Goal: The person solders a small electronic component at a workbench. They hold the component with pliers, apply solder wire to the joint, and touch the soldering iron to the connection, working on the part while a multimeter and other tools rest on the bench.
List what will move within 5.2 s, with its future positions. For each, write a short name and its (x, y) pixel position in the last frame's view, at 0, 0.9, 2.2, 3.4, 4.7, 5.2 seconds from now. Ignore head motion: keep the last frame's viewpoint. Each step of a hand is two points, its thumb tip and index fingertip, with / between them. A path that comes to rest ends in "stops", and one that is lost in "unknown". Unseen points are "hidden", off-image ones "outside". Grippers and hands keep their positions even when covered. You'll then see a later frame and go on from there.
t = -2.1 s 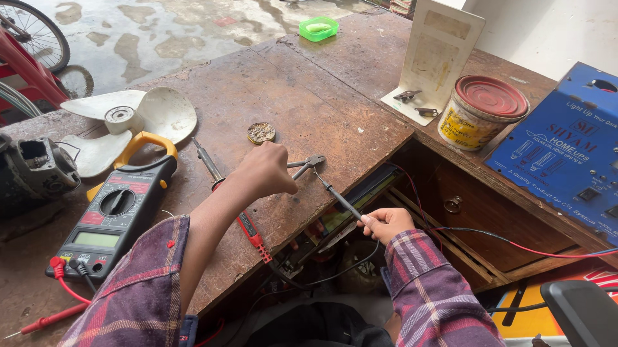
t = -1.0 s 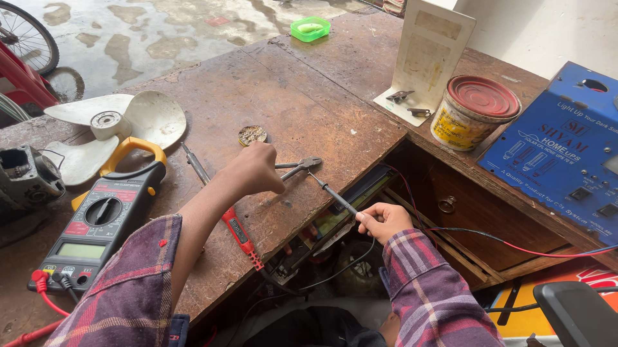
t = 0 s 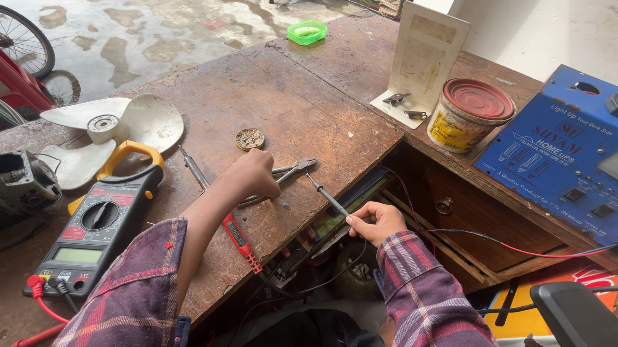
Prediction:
black test probe: (333, 201) (322, 205) (314, 212) stops
red soldering iron: (227, 218) (227, 218) (227, 218) (227, 218) (227, 218) (209, 205)
small solder wire box: hidden (194, 251) (353, 192) (333, 189) (345, 200) (344, 197)
left hand: (267, 192)/(256, 184) (220, 198)/(204, 195) (337, 193)/(334, 184) (313, 155)/(313, 149) (299, 141)/(290, 156) (250, 230)/(215, 240)
right hand: (349, 219)/(352, 221) (334, 226)/(335, 228) (343, 187)/(346, 182) (324, 175)/(325, 177) (341, 178)/(334, 182) (337, 177)/(334, 181)

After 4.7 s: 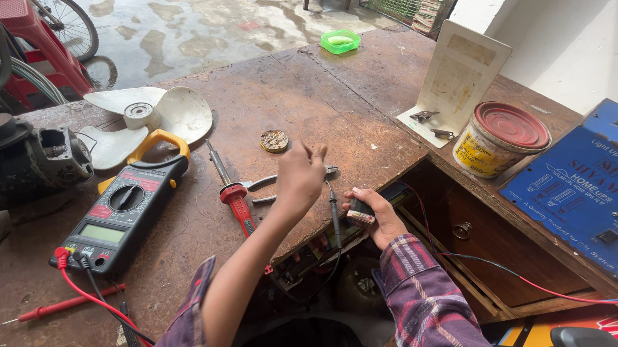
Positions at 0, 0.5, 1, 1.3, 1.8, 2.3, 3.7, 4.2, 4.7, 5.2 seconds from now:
red soldering iron: (235, 198) (233, 201) (225, 195) (227, 190) (247, 167) (251, 181) (264, 213) stops
left hand: (322, 147)/(311, 161) (264, 230)/(229, 235) (235, 230)/(221, 234) (229, 226)/(218, 207) (236, 208)/(221, 181) (232, 210)/(230, 187) (241, 237)/(247, 227) (235, 242)/(244, 227) stops

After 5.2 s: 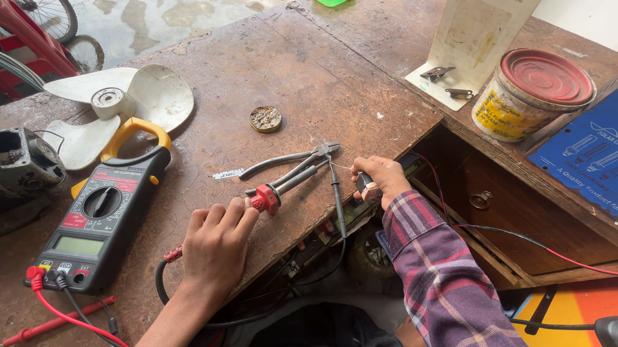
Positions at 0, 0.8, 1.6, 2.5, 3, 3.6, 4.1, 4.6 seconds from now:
red soldering iron: (263, 200) (264, 199) (265, 197) (260, 172) (264, 169) (271, 163) stops
small solder wire box: (366, 186) (365, 184) (362, 183) (353, 183) stops
left hand: (243, 223)/(250, 209) (242, 223)/(250, 215) (243, 221)/(250, 213) (231, 193)/(244, 186) (232, 188)/(249, 178) (244, 175)/(255, 171) (240, 178)/(256, 168) (245, 176)/(259, 166)
right hand: (355, 163)/(356, 169) (354, 163)/(354, 168) (347, 161)/(351, 165) (340, 162)/(343, 166) stops

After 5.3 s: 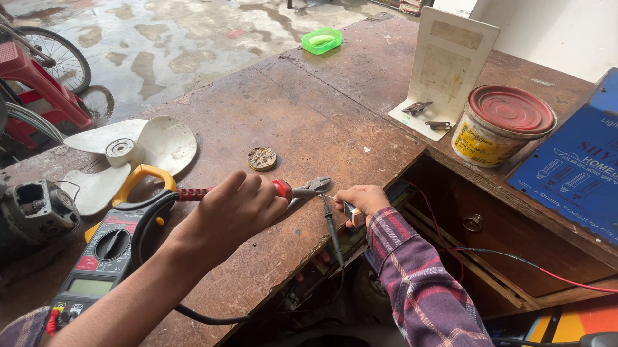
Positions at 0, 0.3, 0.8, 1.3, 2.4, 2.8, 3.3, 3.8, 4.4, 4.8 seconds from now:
red soldering iron: (280, 191) (284, 189) (291, 184) (292, 182) (299, 179) (281, 170) (263, 190) (280, 194) (284, 196) (285, 195)
left hand: (253, 203)/(260, 202) (258, 198)/(261, 200) (270, 193)/(269, 195) (267, 192)/(269, 192) (285, 187)/(284, 186) (253, 181)/(260, 180) (235, 205)/(252, 192) (253, 216)/(272, 199) stops

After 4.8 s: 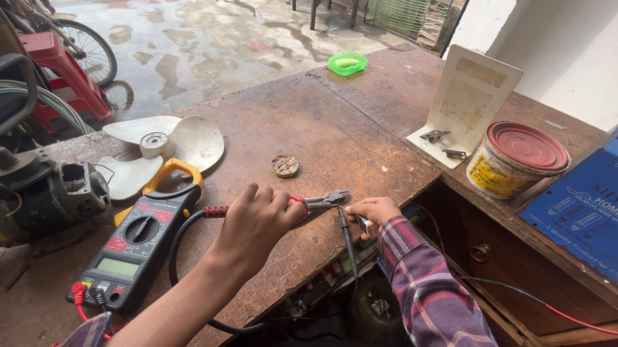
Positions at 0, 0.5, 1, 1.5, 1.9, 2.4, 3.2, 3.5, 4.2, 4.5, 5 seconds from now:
red soldering iron: (296, 206) (294, 205) (290, 206) (260, 194) (245, 204) (243, 211) (252, 213) stops
small solder wire box: (367, 226) (366, 226) (368, 226) (370, 225) (372, 221) (372, 222) (372, 221) (372, 220) (308, 228) (272, 232) (195, 242)
left hand: (267, 223)/(286, 208) (266, 223)/(284, 208) (269, 217)/(282, 206) (240, 222)/(244, 205) (239, 232)/(233, 222) (244, 237)/(234, 226) (268, 241)/(244, 240) (279, 243)/(251, 233) (373, 241)/(388, 202) (352, 235)/(366, 205) (200, 283)/(207, 254)
right hand: (348, 209)/(350, 211) (349, 209)/(351, 211) (352, 208)/(353, 209) (357, 204)/(360, 208) (368, 189)/(365, 205) (379, 186)/(365, 206) (380, 187)/(367, 203) (382, 185)/(367, 202) (390, 193)/(359, 201) (399, 188)/(370, 200) (354, 200)/(361, 206)

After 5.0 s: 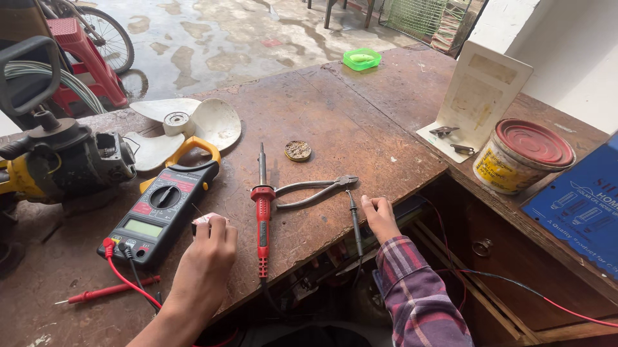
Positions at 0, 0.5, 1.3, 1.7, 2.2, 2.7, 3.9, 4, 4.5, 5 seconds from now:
black test probe: (355, 226) (359, 226) (357, 226) (369, 226) (401, 218) (424, 217) (414, 213) (406, 211) (394, 213) (388, 215)
left hand: (208, 265)/(216, 238) (238, 267)/(239, 240) (308, 218)/(309, 202) (305, 207)/(308, 194) (314, 211)/(316, 202) (388, 238)/(378, 229) (380, 227)/(380, 222) (374, 228)/(380, 221) (364, 237)/(377, 225) (367, 235)/(376, 224)
right hand: (361, 197)/(367, 204) (381, 236)/(376, 243) (348, 259)/(342, 258) (364, 254)/(357, 253) (387, 255)/(380, 253) (377, 252)/(375, 245) (361, 256)/(362, 247) (360, 258)/(362, 248) (359, 261)/(362, 255) (360, 266)/(363, 258)

